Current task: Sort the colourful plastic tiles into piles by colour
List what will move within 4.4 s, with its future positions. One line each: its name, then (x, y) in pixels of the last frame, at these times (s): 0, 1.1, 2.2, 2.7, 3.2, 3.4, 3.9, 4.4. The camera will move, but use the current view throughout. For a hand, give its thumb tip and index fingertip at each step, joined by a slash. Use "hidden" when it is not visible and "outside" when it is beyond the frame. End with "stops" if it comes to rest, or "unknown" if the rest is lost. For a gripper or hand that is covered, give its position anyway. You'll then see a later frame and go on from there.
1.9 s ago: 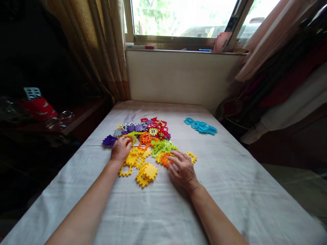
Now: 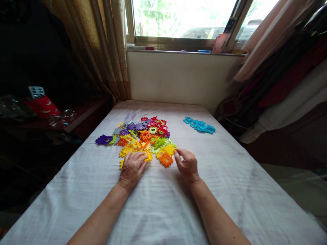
orange window tile: (166, 160) (156, 167) stops
solid yellow tile: (169, 150) (191, 152) (191, 152) hidden hidden hidden hidden hidden
yellow cut-out tile: (160, 154) (162, 154) (187, 146) (188, 150) (189, 151) hidden hidden hidden
yellow window tile: (147, 157) (147, 159) (145, 159) (146, 161) (156, 164) (179, 153) (184, 153) (193, 153)
left hand: (146, 162)/(148, 158) (146, 164)/(146, 154) (147, 165)/(144, 153) (148, 167)/(146, 151) (155, 173)/(153, 153) (156, 178)/(159, 168) (149, 171)/(153, 170) (125, 156)/(120, 149)
right hand: (177, 152)/(173, 151) (159, 164)/(160, 162) (187, 151)/(190, 148) (184, 152)/(184, 151) (165, 160)/(162, 158) (184, 153)/(182, 150) (180, 155)/(179, 149) (187, 153)/(188, 148)

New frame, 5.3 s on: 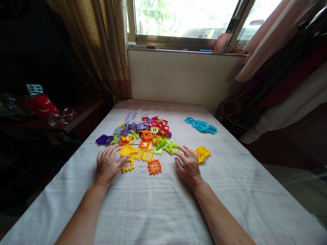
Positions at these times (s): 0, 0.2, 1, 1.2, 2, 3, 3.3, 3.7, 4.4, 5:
solid yellow tile: (126, 151) (140, 155) (193, 147) (193, 149) (191, 147) stops
yellow frame tile: (128, 165) (128, 165) (128, 165) (128, 165) (128, 167) (146, 171) (156, 170) (207, 148) (203, 150) (203, 150)
left hand: (125, 152)/(120, 148) (139, 160)/(136, 149) (127, 154)/(127, 149) (122, 154)/(121, 150) (130, 169)/(127, 159) (147, 176)/(142, 155) (156, 180)/(152, 158) (144, 167)/(141, 152) (128, 162)/(124, 152) (133, 156)/(132, 147)
right hand: (177, 157)/(173, 153) (175, 157)/(172, 152) (197, 147)/(198, 147) (200, 147)/(200, 146) (176, 161)/(172, 161) (165, 166)/(162, 167) (163, 166)/(164, 171) (211, 148)/(210, 147) (211, 150)/(207, 151) (209, 151)/(210, 152)

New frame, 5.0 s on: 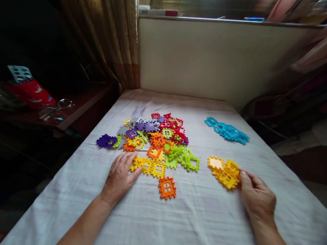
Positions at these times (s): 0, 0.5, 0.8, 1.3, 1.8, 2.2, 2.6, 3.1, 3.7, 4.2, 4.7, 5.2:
yellow cut-out tile: (139, 163) (138, 166) (158, 180) (224, 172) (235, 175) (238, 178) (238, 178) hidden hidden hidden hidden hidden
yellow cut-out tile: hidden hidden (133, 170) (133, 170) (133, 170) (132, 170) (147, 177) (171, 192) (231, 171) (233, 170) (233, 170) hidden
yellow frame tile: (128, 122) (128, 122) (128, 122) (128, 122) (128, 122) (128, 122) (128, 122) (128, 122) (128, 122) (125, 119) (164, 164) (188, 174)
left hand: (140, 168)/(138, 155) (143, 172)/(139, 153) (158, 186)/(161, 170) (153, 179)/(153, 163) (132, 170)/(129, 156) (133, 172)/(131, 160) (147, 180)/(141, 159) (166, 195)/(169, 175) (122, 127)/(121, 124) (121, 118)/(119, 120) (164, 167)/(159, 162) (188, 182)/(183, 177)
right hand: (243, 174)/(239, 171) (243, 174)/(236, 171) (191, 189)/(185, 181) (224, 174)/(216, 169) (241, 172)/(234, 168) (233, 173)/(227, 168) (211, 181)/(206, 175) (181, 188)/(176, 185) (244, 175)/(239, 170) (248, 173)/(239, 170) (211, 182)/(206, 172) (207, 184)/(200, 179)

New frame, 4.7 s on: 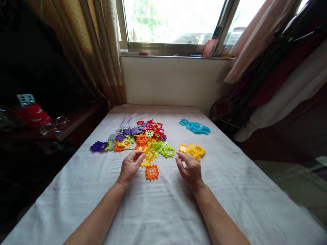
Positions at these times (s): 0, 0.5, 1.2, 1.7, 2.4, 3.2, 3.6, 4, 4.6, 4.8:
yellow frame tile: (147, 155) (167, 160) (199, 152) (199, 152) hidden hidden hidden hidden hidden hidden
yellow window tile: (125, 144) (125, 144) (124, 142) (113, 144) (173, 160) (198, 154) stops
yellow frame tile: hidden hidden hidden hidden hidden hidden (113, 138) (116, 140) (147, 153) (166, 160)
left hand: (145, 153)/(143, 154) (162, 160)/(161, 160) (121, 145)/(122, 143) (112, 141)/(112, 142) (161, 159)/(161, 157) (116, 141)/(118, 139) (117, 140)/(113, 137) (118, 141)/(117, 140) unknown
right hand: (178, 158)/(176, 153) (175, 158)/(172, 158) (206, 151)/(206, 150) (208, 152)/(208, 150) (181, 155)/(178, 154) (206, 154)/(205, 153) (205, 154)/(204, 153) (206, 154)/(204, 153) (210, 153)/(207, 152) (210, 153)/(207, 151)

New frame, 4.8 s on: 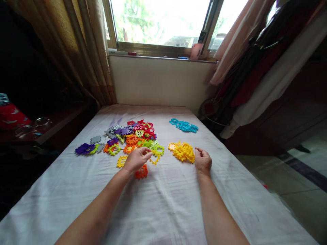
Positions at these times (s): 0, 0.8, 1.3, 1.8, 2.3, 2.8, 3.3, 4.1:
yellow frame tile: (154, 159) (178, 158) (178, 158) (178, 158) (178, 158) (178, 158) (178, 158) hidden
yellow window tile: (122, 161) (124, 161) (120, 160) (178, 148) (178, 150) (178, 150) (178, 150) hidden
solid yellow tile: hidden (132, 152) (132, 152) (132, 152) (133, 150) (134, 151) (143, 149) (184, 153)
left hand: (152, 152)/(151, 153) (126, 164)/(125, 155) (121, 165)/(118, 156) (178, 154)/(176, 145) (134, 157)/(136, 153) (133, 155)/(133, 147) (142, 148)/(142, 148) (179, 157)/(181, 146)
right hand: (197, 150)/(194, 148) (196, 150)/(193, 148) (196, 150)/(193, 148) (196, 150)/(193, 148) (195, 150)/(193, 149) (195, 150)/(192, 149) (195, 150)/(192, 148) (190, 148)/(189, 146)

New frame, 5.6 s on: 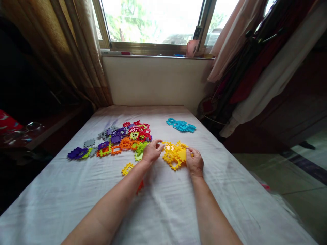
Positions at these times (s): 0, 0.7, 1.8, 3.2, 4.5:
yellow window tile: (127, 169) (127, 171) (166, 152) hidden hidden
pile of yellow tiles: (175, 154) (176, 155) (176, 155) (193, 145) (194, 145)
left hand: (163, 145)/(163, 143) (127, 174)/(129, 164) (146, 177)/(144, 161) (135, 168)/(138, 161) (94, 139)/(91, 135)
right hand: (188, 150)/(185, 149) (189, 151)/(186, 150) (170, 154)/(168, 151) (183, 142)/(184, 138) (135, 122)/(140, 120)

